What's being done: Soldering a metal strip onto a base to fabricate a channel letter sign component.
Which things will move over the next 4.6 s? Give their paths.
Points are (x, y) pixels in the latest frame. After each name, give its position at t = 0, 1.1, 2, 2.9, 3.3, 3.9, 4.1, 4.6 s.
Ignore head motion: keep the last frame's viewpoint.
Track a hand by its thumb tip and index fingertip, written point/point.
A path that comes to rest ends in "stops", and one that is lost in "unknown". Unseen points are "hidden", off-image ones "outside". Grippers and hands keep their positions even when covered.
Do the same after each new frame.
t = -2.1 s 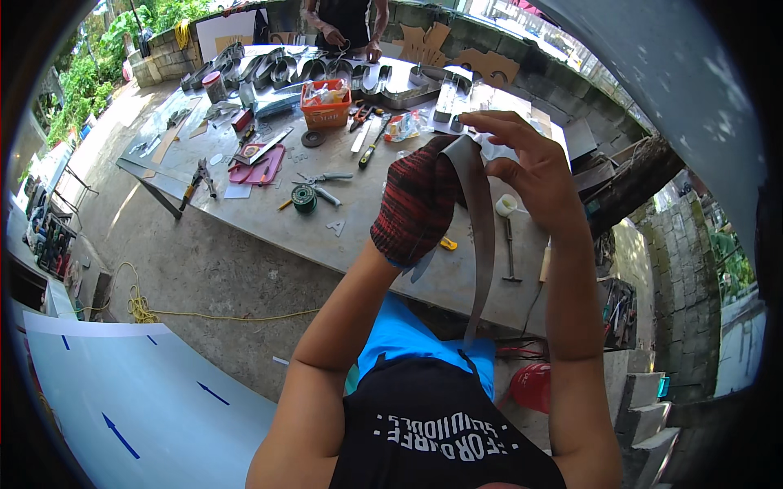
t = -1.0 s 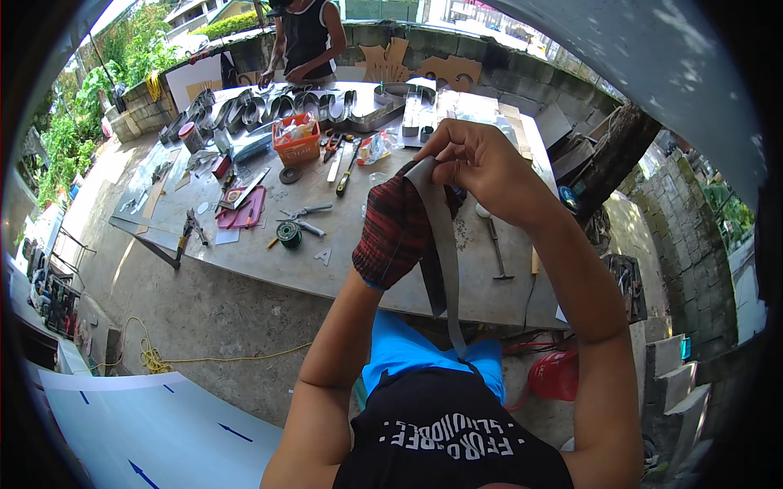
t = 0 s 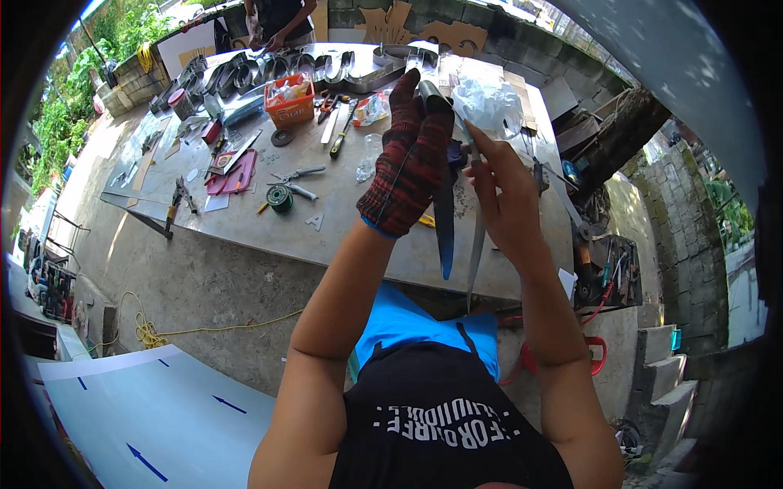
bent metal strip: (462, 165) (440, 186) (493, 203) (486, 194) (394, 158) (439, 162) (430, 180) (438, 186)
left hand: (437, 108)/(421, 78) (419, 116)/(427, 114) (492, 156)/(521, 171) (442, 108)/(505, 144) (321, 86)/(395, 87) (415, 100)/(430, 96) (426, 101)/(425, 89) (445, 119)/(445, 116)
right hand: (473, 171)/(468, 127) (447, 157)/(433, 123) (522, 137)/(497, 117) (487, 121)/(476, 81) (537, 315)/(551, 269) (444, 133)/(446, 102) (439, 134)/(435, 106) (461, 130)/(459, 98)

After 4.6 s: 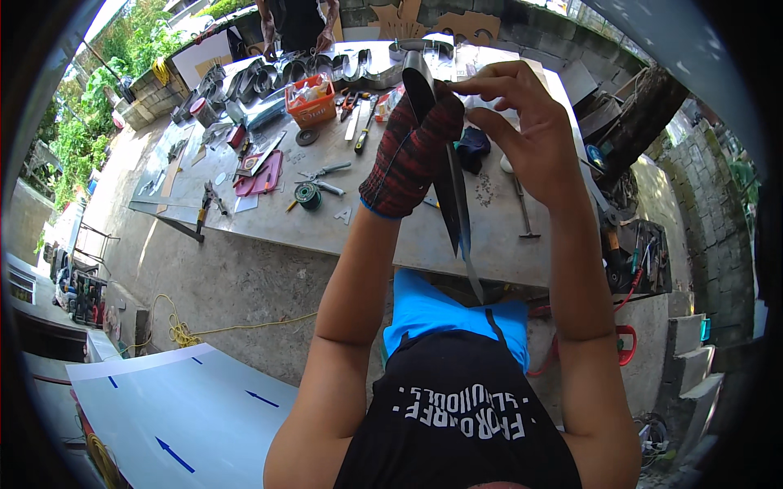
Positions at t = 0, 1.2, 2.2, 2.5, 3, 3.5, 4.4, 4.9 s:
bent metal strip: (451, 169) (481, 175) (477, 183) (475, 187) (459, 192) (449, 192) (406, 175) (389, 166)
small metal hammer: (524, 210) (524, 210) (524, 210) (524, 210) (524, 210) (524, 210) (524, 210) (495, 182)
left hand: (451, 104)/(454, 102) (484, 105)/(460, 96) (446, 129)/(458, 114) (448, 132)/(457, 116) (466, 164)/(462, 138) (436, 141)/(454, 128) (394, 99)/(400, 111) (372, 103)/(373, 97)
right hand: (469, 113)/(463, 82) (463, 207)/(487, 147) (475, 202)/(480, 183) (472, 202)/(478, 184) (485, 215)/(497, 179) (508, 194)/(513, 163) (527, 222)/(526, 212) (531, 225)/(524, 216)

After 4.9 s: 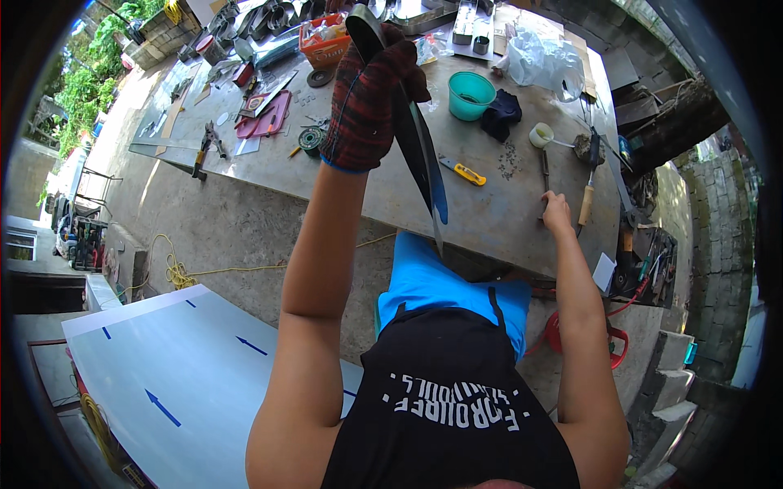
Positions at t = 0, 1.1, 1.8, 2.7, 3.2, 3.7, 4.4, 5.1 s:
bent metal strip: (410, 128) (342, 99) (373, 150) (438, 229) (437, 234) (432, 240) (423, 235) (418, 232)
small metal hammer: (546, 183) (567, 218) (710, 295) (527, 254) (502, 241) (501, 239) (514, 238) (542, 236)
left hand: (398, 48)/(400, 41) outside (401, 75)/(421, 67) (451, 246)/(453, 227) (451, 252)/(451, 235) (449, 253)/(450, 237) (441, 246)/(442, 233) (437, 246)/(437, 237)
right hand: (551, 208)/(546, 197) (515, 197)/(512, 192) (565, 187)/(563, 157) (516, 254)/(520, 244) (513, 257)/(515, 251) (508, 255)/(511, 249) (500, 256)/(507, 250) (500, 248)/(511, 250)

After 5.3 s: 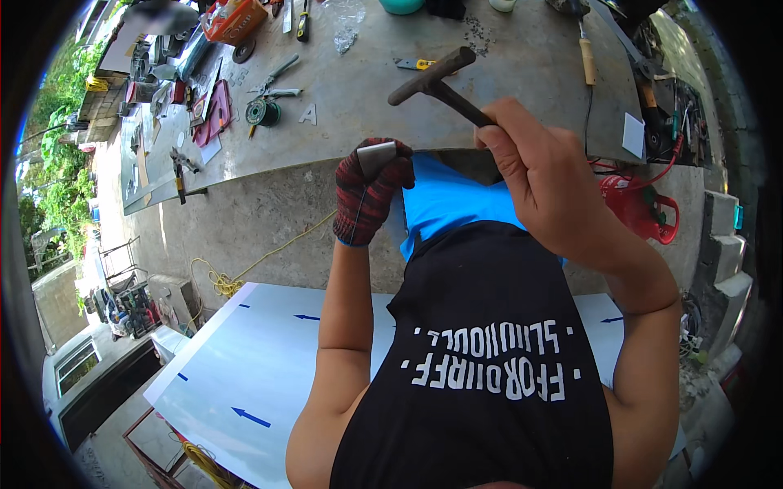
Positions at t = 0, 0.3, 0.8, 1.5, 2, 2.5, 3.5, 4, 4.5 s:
bent metal strip: (377, 159) (377, 162) (373, 162) (368, 206) (372, 205) (394, 196) (418, 221) (445, 157) (427, 221)
small metal hammer: (480, 119) (454, 142) (456, 141) (518, 101) (532, 101) stops
left hand: (408, 170)/(406, 159) (405, 165)/(405, 157) (402, 167)/(402, 160) (322, 139)/(349, 134) (333, 137)/(367, 133) (410, 152)/(420, 140) (445, 165)/(450, 150) (465, 158)/(464, 146) (461, 153)/(461, 146)
right hand: (468, 153)/(487, 150) (461, 163)/(479, 161) (461, 165)/(478, 162) (506, 98)/(510, 93) (525, 98)/(526, 92) (426, 152)/(420, 129) (430, 207)/(423, 179) (437, 210)/(428, 199) (438, 211)/(424, 197)

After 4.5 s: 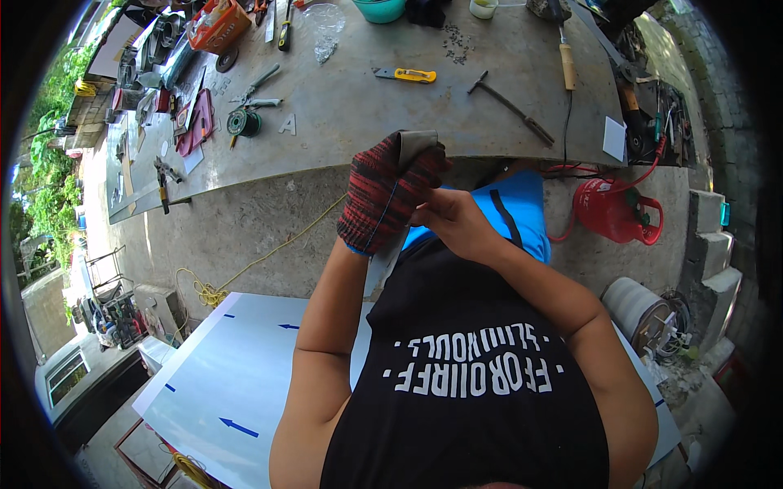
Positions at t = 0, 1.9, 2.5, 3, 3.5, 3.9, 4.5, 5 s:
bent metal strip: (401, 226) (379, 140) (380, 142) (380, 143) (384, 139) (383, 138) stops
left hand: (434, 158)/(435, 150) (438, 160)/(445, 140) (446, 162)/(448, 144) (448, 162)/(449, 144) (450, 161)/(450, 144) (445, 159)/(449, 151) stops
right hand: (413, 216)/(399, 202) (479, 167)/(478, 148) (478, 165)/(478, 147) (476, 161)/(478, 152) (478, 161)/(480, 146) (481, 164)/(479, 147) (478, 163)/(477, 149) (481, 157)/(478, 144)

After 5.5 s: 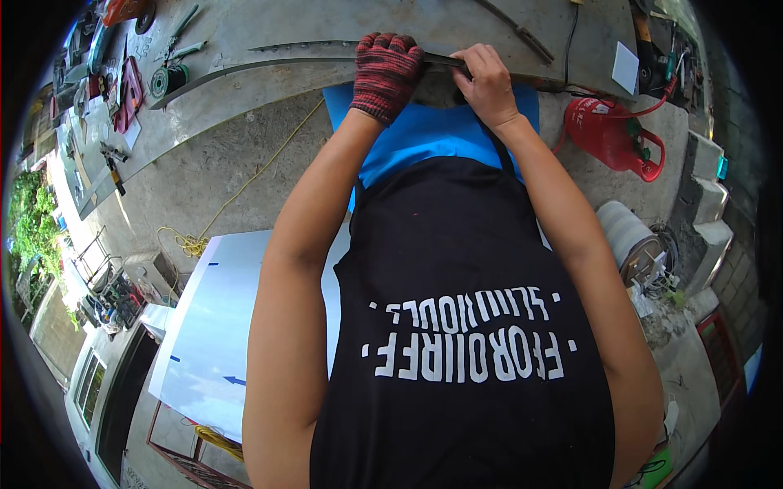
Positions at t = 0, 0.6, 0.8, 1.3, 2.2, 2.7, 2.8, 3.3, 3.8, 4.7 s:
left hand: (419, 65)/(417, 52) (416, 64)/(417, 54) (411, 63)/(416, 52) (414, 65)/(415, 52) (413, 64)/(415, 53) (414, 68)/(415, 52) (411, 65)/(415, 53) (412, 71)/(413, 61) (409, 77)/(412, 64) (415, 76)/(413, 60)
right hand: (456, 70)/(456, 57) (458, 71)/(454, 54) (482, 67)/(481, 45) (487, 75)/(482, 61) (461, 70)/(460, 57) (461, 70)/(460, 58) (461, 70)/(460, 58) (486, 94)/(484, 80) (489, 99)/(486, 87) outside

